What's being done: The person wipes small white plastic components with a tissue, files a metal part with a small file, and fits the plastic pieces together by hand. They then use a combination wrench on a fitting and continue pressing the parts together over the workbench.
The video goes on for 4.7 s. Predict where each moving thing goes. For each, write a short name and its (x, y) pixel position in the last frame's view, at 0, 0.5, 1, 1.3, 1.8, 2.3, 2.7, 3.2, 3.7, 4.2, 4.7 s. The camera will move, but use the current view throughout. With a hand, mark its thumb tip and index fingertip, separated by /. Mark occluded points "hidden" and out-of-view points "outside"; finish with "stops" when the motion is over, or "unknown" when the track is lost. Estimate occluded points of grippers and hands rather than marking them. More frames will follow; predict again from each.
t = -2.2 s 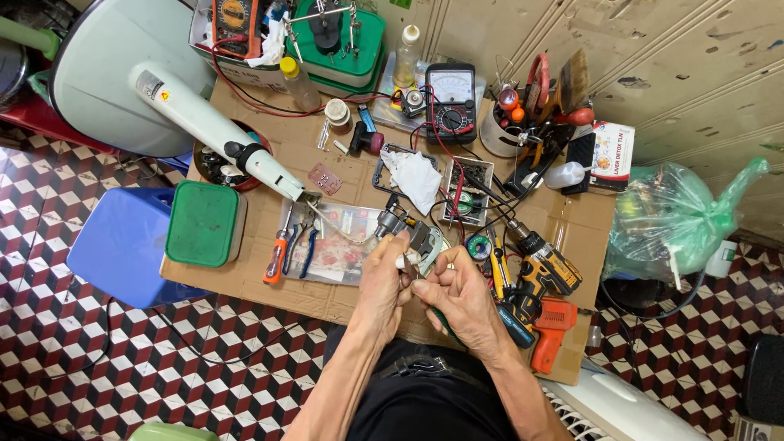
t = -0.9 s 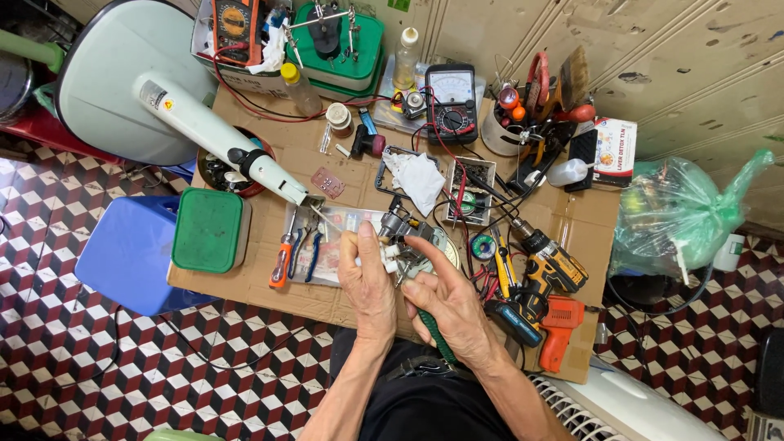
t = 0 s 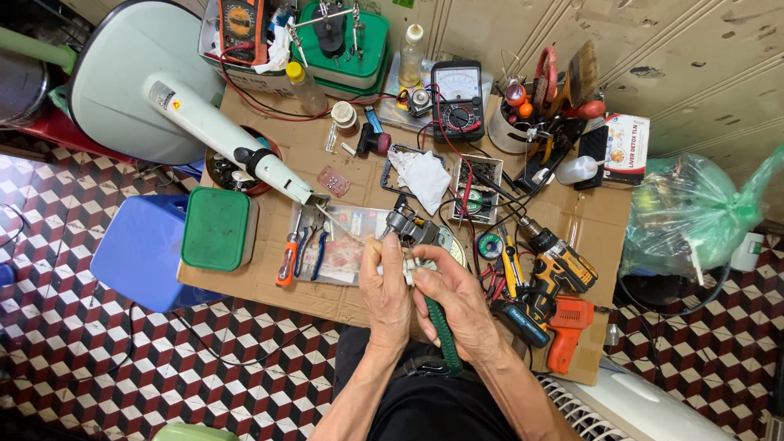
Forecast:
small white plastic gear part: (408, 268) (375, 259) (379, 247) (390, 243) (397, 247) (355, 275) (351, 295) (350, 301) (356, 296) (351, 304) (342, 297)
green-handled utility knife: (439, 323) (501, 288) (425, 227) (446, 236) (508, 233) (539, 231) (520, 223) stops
brass wrench-like link arm: hidden hidden hidden hidden hidden hidden hidden hidden hidden (409, 305) (403, 286)
left hand: (390, 241)/(397, 264) (376, 230)/(383, 257) (384, 227)/(400, 237) (388, 227)/(407, 252) (389, 226)/(411, 232) (338, 272)/(346, 270) (335, 291)/(344, 288) (336, 293)/(346, 291) (346, 286)/(358, 285) (343, 285)/(362, 284) (332, 278)/(352, 279)
right hand: (420, 273)/(408, 256) (503, 238)/(487, 224) (393, 249)/(388, 226) (398, 230)/(402, 231) (418, 233)/(415, 232) (527, 227)/(556, 207) (434, 285)/(440, 283) (426, 286)/(434, 280) (434, 320)/(437, 325) (410, 328)/(408, 322) (403, 307)/(394, 307)

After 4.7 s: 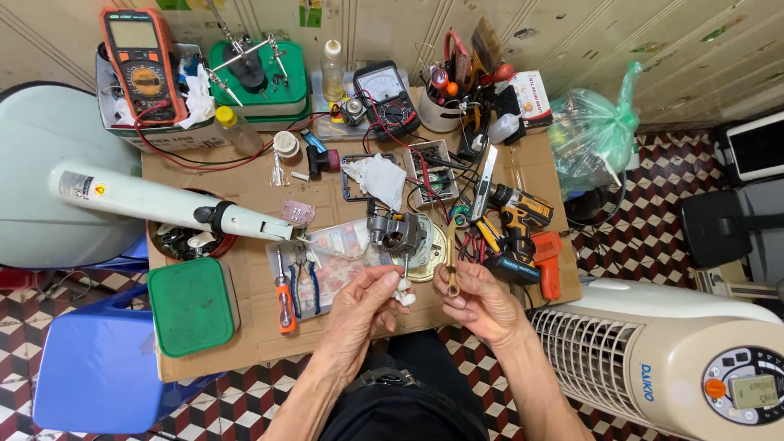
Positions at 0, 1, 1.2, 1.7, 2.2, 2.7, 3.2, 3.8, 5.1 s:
small white plastic gear part: (403, 292) (366, 277) (366, 275) (369, 279) (375, 281) (374, 285) (380, 283) (385, 286) (388, 299)
brass wrench-like link arm: (452, 258) (422, 277) (399, 290) (398, 293) (400, 297) (397, 299) (397, 299) (400, 302) (401, 311)
left hand: (390, 277)/(401, 273) (371, 291)/(357, 269) (373, 289)/(357, 259) (377, 294)/(365, 264) (382, 295)/(371, 263) (388, 294)/(386, 267) (392, 291)/(385, 258) (396, 291)/(393, 272) (384, 288)/(386, 270)
right hand: (462, 275)/(451, 280) (430, 301)/(432, 305) (409, 315)/(414, 321) (407, 316)/(412, 322) (405, 317)/(414, 326) (400, 319)/(408, 329) (397, 317)/(406, 328) (401, 318)/(407, 330) (403, 330)/(410, 338)

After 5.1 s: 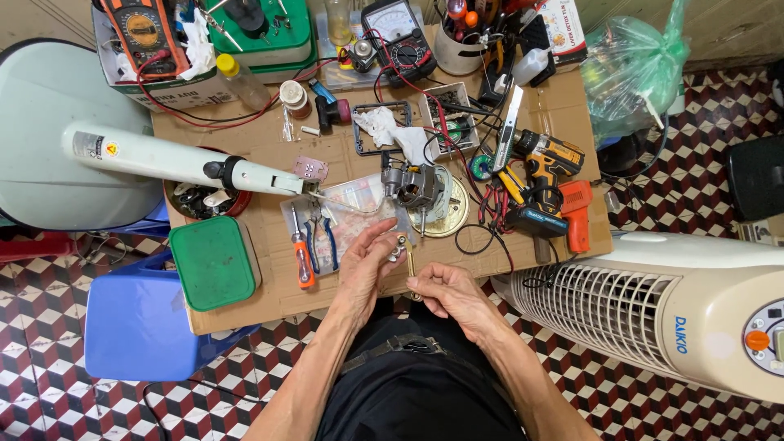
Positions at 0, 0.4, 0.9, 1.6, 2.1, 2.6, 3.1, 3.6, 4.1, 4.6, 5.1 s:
small white plastic gear part: (396, 251) (393, 243) (403, 229) (413, 226) (411, 228) (407, 229) (395, 226) (394, 235) (393, 241) stops
brass wrench-like link arm: (409, 263) (406, 260) (406, 242) (416, 239) (412, 242) (407, 244) (407, 253) (407, 259) (406, 265) (400, 264) (400, 265)
left hand: (391, 240)/(394, 223) (389, 233)/(389, 218) (400, 216)/(397, 207) (411, 212)/(408, 200) (408, 215)/(406, 202) (405, 219)/(402, 205) (404, 229)/(397, 203) (390, 231)/(389, 212) (387, 237)/(388, 217) (384, 236)/(382, 220) (384, 238)/(381, 223)
right hand: (411, 281)/(418, 289) (425, 268)/(425, 281) (466, 215)/(468, 213) (469, 213)/(469, 214) (435, 233)/(432, 231) (420, 235)/(414, 236) (415, 233)/(412, 239) (408, 240)/(409, 247) (407, 243)/(408, 251) (405, 240)/(401, 246) (402, 236)/(397, 235)

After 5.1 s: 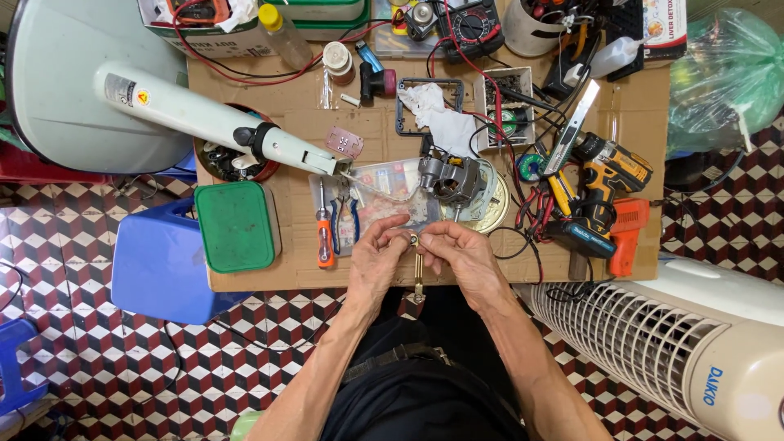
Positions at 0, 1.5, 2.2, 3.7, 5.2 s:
small white plastic gear part: (410, 241) (409, 251) (450, 222) (509, 188) (508, 182)
brass wrench-like link arm: (419, 268) (424, 251) (456, 251) (529, 170) (533, 165)
left hand: (407, 237)/(407, 219) (417, 256)/(414, 223) (453, 232)/(446, 196) (533, 195)/(515, 176) (528, 187)/(514, 173)
right hand: (426, 238)/(422, 236) (435, 246)/(429, 241) (478, 213)/(467, 206) (541, 166)/(532, 161) (547, 162)/(535, 178)

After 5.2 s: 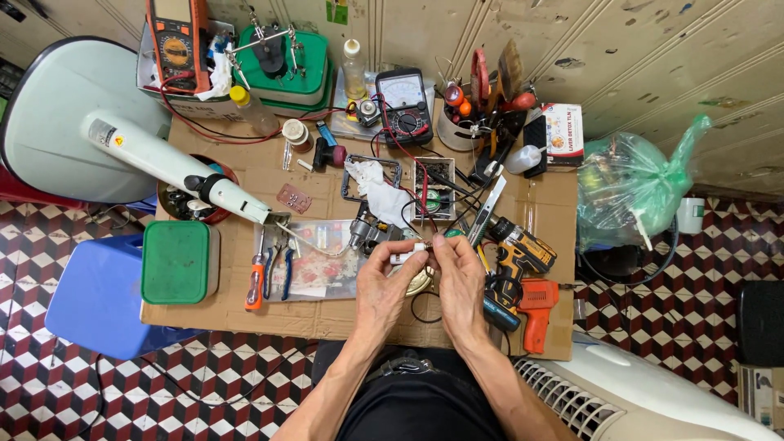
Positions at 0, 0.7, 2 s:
small white plastic gear part: (409, 252) (396, 255) (388, 248)
brass wrench-like link arm: (430, 240) (417, 250) (398, 244)
left hand: (422, 258)/(416, 245) (409, 262)/(406, 249) (374, 246)/(389, 233)
right hand: (441, 239)/(433, 252) (426, 253)/(421, 245) (407, 264)/(403, 247)

